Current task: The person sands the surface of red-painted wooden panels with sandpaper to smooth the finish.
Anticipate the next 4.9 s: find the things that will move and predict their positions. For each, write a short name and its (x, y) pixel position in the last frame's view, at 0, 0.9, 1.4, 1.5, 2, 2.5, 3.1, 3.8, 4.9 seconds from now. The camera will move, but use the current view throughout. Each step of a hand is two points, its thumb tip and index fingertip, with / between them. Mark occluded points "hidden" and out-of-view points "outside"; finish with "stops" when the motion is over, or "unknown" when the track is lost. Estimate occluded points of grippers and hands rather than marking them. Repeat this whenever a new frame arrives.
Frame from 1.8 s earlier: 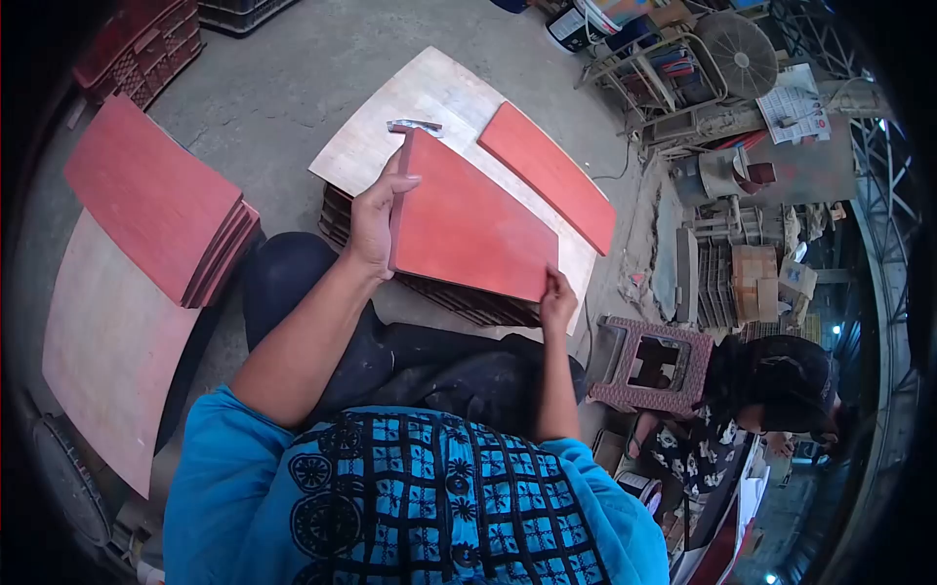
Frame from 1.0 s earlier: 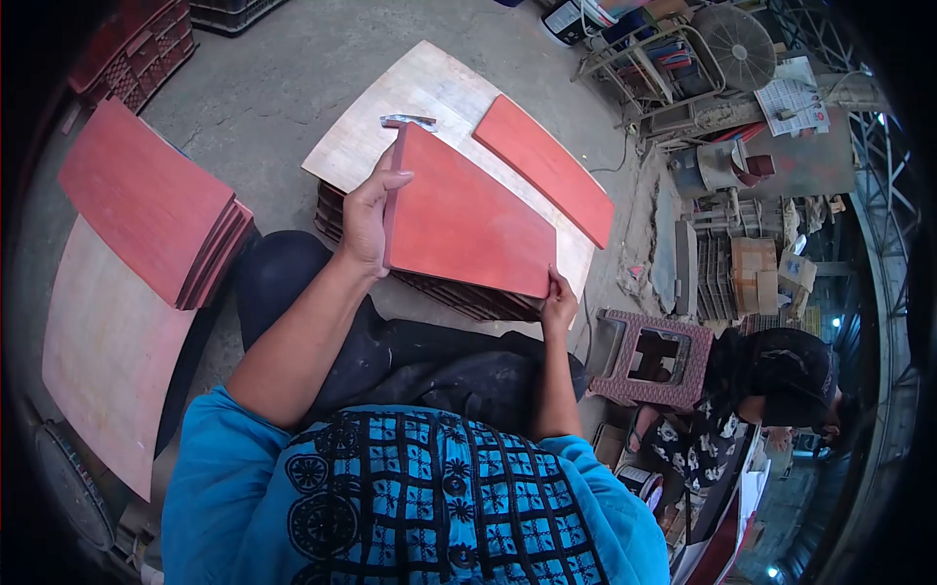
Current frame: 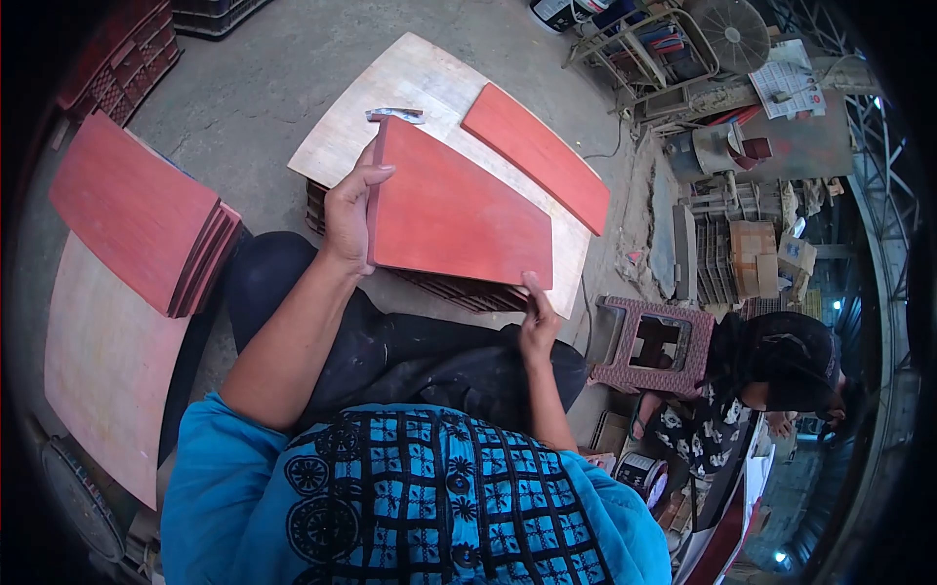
red-painted wooden panel: (457, 214) (466, 220) (465, 224) (471, 227) (474, 240) (517, 256) (523, 260) (479, 244) (473, 239)
folded piece of sandpaper: (529, 279) (498, 219) (477, 181) (436, 171) (540, 214) (523, 209) hidden hidden (396, 173)
left hand: (383, 169)/(406, 129) (385, 181)/(384, 145) (383, 175)/(377, 134) (382, 182)/(375, 137) (400, 217)/(410, 172) (428, 253)/(446, 176) (431, 266)/(451, 190) (396, 220)/(410, 183) (353, 167)/(408, 155)
right hand: (532, 300)/(529, 278) (556, 228)/(552, 218) (480, 213)/(472, 176) (448, 205)/(435, 167) (542, 238)/(539, 208) (520, 252)/(523, 203) (590, 253)/(604, 237) (525, 248)/(522, 216) (431, 207)/(412, 170)

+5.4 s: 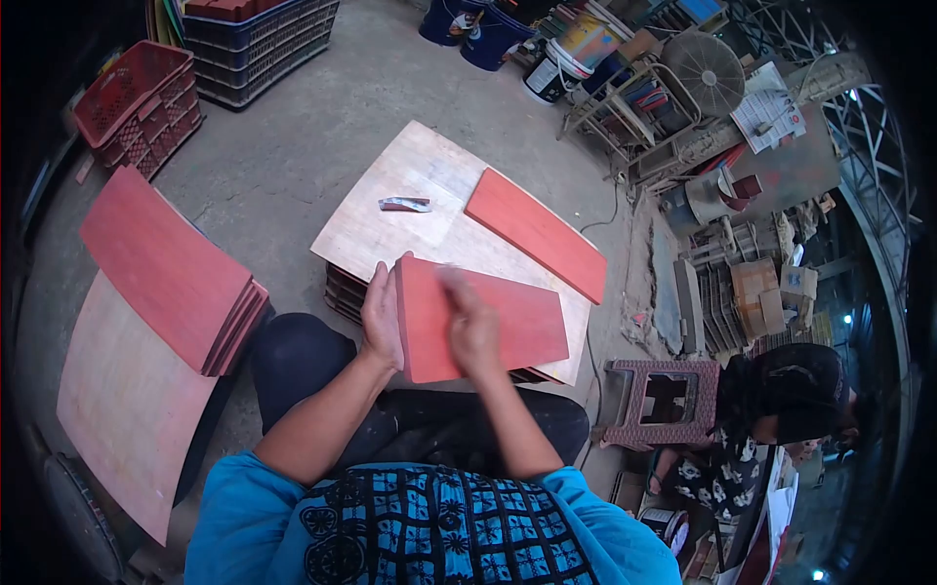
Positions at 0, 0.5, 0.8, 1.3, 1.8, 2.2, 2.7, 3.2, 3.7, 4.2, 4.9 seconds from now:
red-painted wooden panel: (485, 322) (478, 318) (475, 315) (484, 327) (630, 263) (495, 317) (474, 323) (471, 321) (466, 321) (468, 321) (475, 330)
folded piece of sandpaper: (449, 276) (486, 287) (515, 285) hidden hidden hidden (524, 388) (494, 301) (538, 302) hidden hidden
left hand: (377, 264)/(423, 253) (387, 261)/(422, 251) (417, 281)/(423, 249) (437, 321)/(453, 251) (397, 262)/(397, 228) (423, 307)/(442, 254) (410, 303)/(431, 285) (406, 305)/(424, 288) (407, 309)/(424, 283) (409, 308)/(426, 280) (414, 327)/(432, 272)
right hand: (465, 309)/(448, 271) (496, 308)/(483, 287) (521, 306)/(511, 279) (500, 306)/(494, 288) (702, 290)/(701, 272) (564, 346)/(557, 340) (544, 385)/(533, 377) (500, 314)/(487, 297) (533, 310)/(530, 298) (549, 307)/(541, 291) (554, 305)/(553, 291)

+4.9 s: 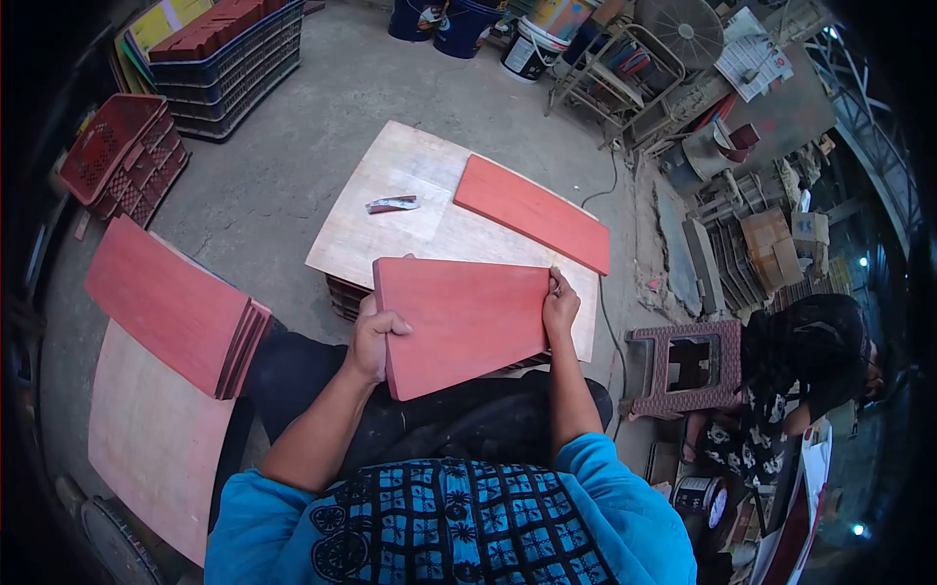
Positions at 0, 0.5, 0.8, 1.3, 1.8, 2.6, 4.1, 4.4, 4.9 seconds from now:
red-painted wooden panel: (466, 320) (479, 323) (500, 330) (498, 335) (471, 317) (459, 313) (450, 310) stops
folded piece of sandpaper: hidden (428, 274) (451, 292) (573, 289) hidden hidden (495, 275) (543, 285) (534, 283)
left hand: (402, 325)/(416, 268) (403, 333)/(425, 292) (413, 358)/(438, 312) (416, 374)/(438, 289) (387, 320)/(405, 276) (380, 311)/(397, 278) (381, 306)/(391, 261) (377, 293)/(392, 256) (353, 263)/(391, 249)
right hand: (557, 282)/(554, 269) (432, 297)/(425, 261) (458, 310)/(443, 275) (570, 300)/(576, 280) (555, 297)/(550, 276) (557, 289)/(547, 270) (505, 290)/(494, 270) (544, 294)/(539, 275) (529, 283)/(526, 272)

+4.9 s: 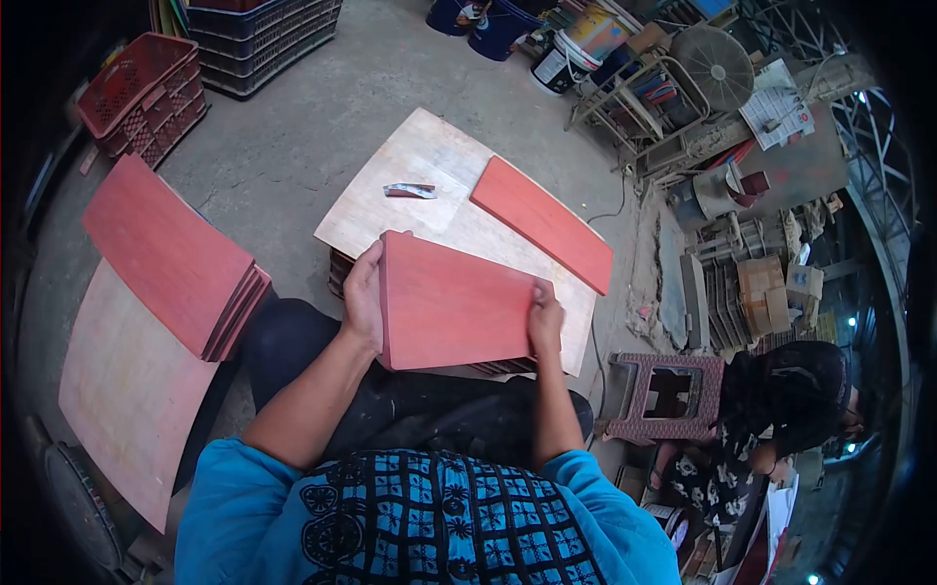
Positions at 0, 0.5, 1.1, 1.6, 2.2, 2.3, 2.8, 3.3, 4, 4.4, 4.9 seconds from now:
red-painted wooden panel: (461, 303) (466, 305) (474, 311) (477, 311) (480, 315) (481, 317) (479, 308) (480, 311) (478, 309) (480, 303) (471, 296)
folded piece of sandpaper: (539, 291) (540, 299) (551, 299) (554, 301) (560, 341) (561, 353) (557, 298) (550, 339) (584, 355) (578, 353) (535, 265)
left hand: (373, 241)/(412, 234) (370, 239)/(415, 233) (407, 285)/(411, 239) (398, 299)/(405, 243) (402, 292)/(408, 240) (401, 292)/(408, 240) (400, 286)/(406, 236) (401, 280)/(406, 234) (398, 267)/(403, 238) (387, 251)/(396, 250) (367, 246)/(378, 248)
right hand: (534, 291)/(532, 280) (535, 308)/(535, 287) (552, 307)/(547, 292) (559, 310)/(556, 290) (564, 351)/(560, 333) (563, 363)/(561, 345) (561, 310)/(555, 291) (554, 351)/(547, 334) (579, 371)/(591, 344) (567, 367)/(581, 337) (519, 298)/(537, 253)

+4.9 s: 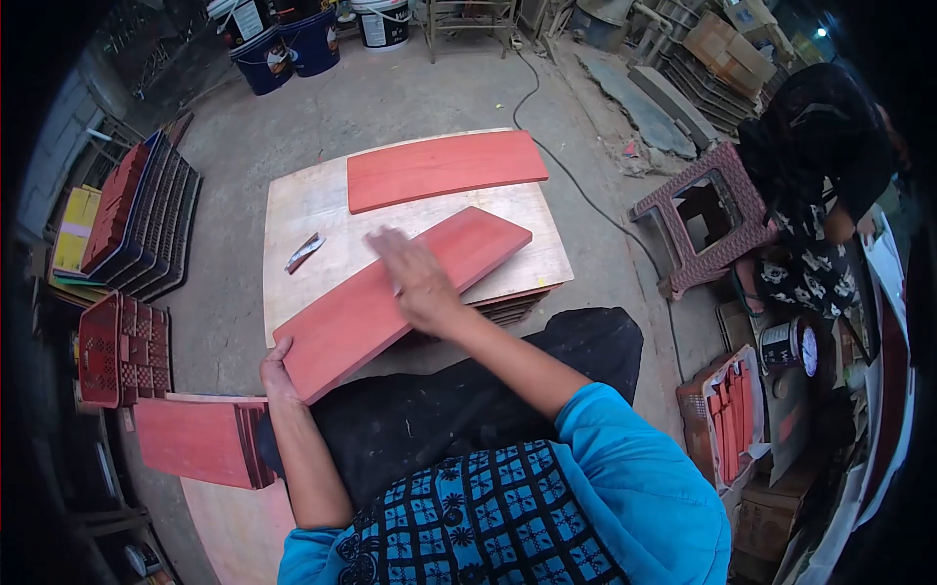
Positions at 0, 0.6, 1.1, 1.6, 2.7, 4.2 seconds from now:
red-painted wooden panel: (400, 295) (399, 296) (398, 297) (390, 304) (344, 329) (391, 301)
folded piece of sandpaper: (384, 246) (565, 210) (568, 219) (505, 244) (413, 259) (436, 233)
left hand: (283, 336)/(297, 327) (281, 335)/(297, 325) (280, 335)/(295, 327) (283, 337)/(291, 312) (265, 337)/(288, 315) (266, 338)/(285, 303)
right hand: (401, 282)/(370, 238) (570, 209)/(575, 195) (582, 216)/(575, 207) (511, 251)/(497, 237) (429, 264)/(408, 254) (429, 239)/(425, 223)

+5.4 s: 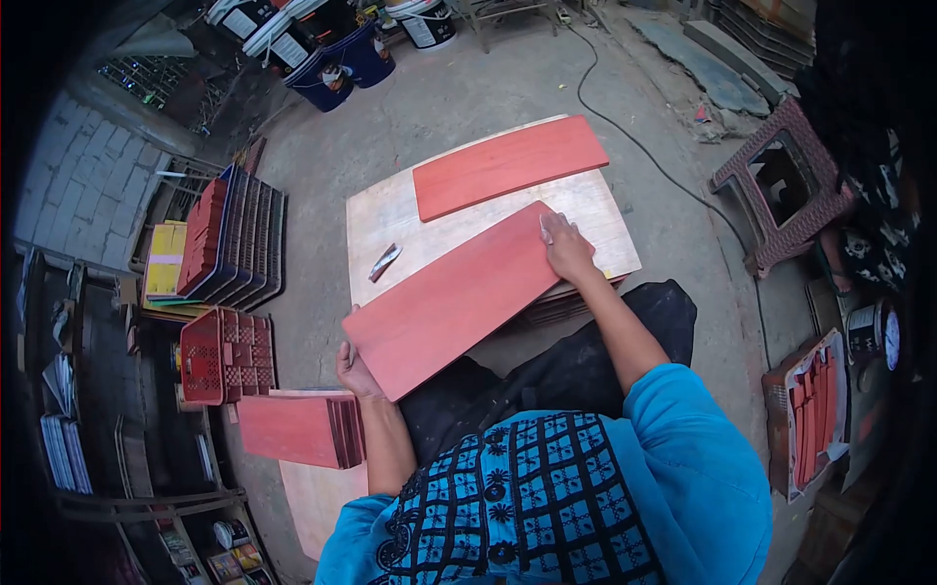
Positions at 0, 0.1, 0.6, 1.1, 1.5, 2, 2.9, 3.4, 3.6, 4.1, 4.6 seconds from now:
red-painted wooden panel: (460, 298) (464, 297) (469, 293) (470, 293) (457, 290) (445, 282) (456, 324) (464, 322) (466, 321) (464, 311) (463, 310)
folded piece of sandpaper: (549, 227) (508, 249) (477, 277) (455, 288) (469, 266) (496, 249) (561, 204) (522, 217) (542, 217) (480, 307) (501, 281)
left hand: (343, 344)/(356, 309) (341, 343)/(355, 308) (342, 343)/(359, 305) (343, 342)/(358, 306) (350, 310)/(353, 281) (365, 289)/(365, 259) (391, 396)/(361, 299) (397, 403)/(364, 309) (401, 404)/(363, 312) (386, 377)/(361, 310) (380, 364)/(360, 307)
right hand: (537, 234)/(534, 220) (500, 264)/(494, 242) (484, 297)/(466, 277) (455, 306)/(438, 289) (485, 276)/(464, 269) (511, 260)/(496, 251) (564, 215)/(557, 194) (536, 228)/(521, 206) (544, 229)/(529, 202) (501, 321)/(472, 312) (527, 291)/(497, 285)

